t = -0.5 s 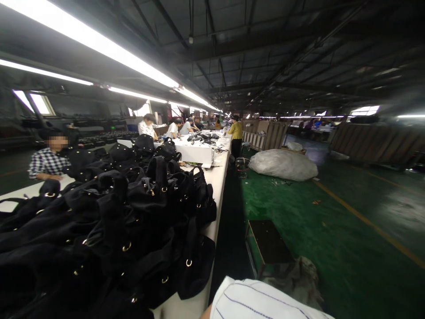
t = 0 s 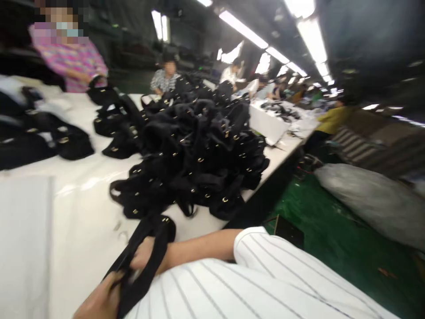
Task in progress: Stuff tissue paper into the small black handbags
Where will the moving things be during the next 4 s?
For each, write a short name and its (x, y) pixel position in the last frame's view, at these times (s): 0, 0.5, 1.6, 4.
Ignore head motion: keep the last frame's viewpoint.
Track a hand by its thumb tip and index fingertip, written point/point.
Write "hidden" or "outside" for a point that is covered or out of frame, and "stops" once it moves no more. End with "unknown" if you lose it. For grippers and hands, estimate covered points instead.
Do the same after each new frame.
small black handbag: hidden (145, 258) (127, 270) (122, 270)
crumpled white tissue paper: hidden (144, 253) (128, 270) (125, 262)

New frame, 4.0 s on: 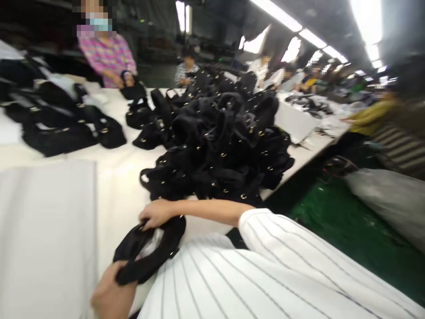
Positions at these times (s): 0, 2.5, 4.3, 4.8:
small black handbag: (150, 248) (102, 253) (139, 255) (136, 259)
crumpled white tissue paper: (152, 242) hidden (146, 243) (145, 248)
right hand: (141, 234)/(147, 227) (148, 244)/(147, 208) (149, 215)/(148, 216) (139, 238)/(129, 233)

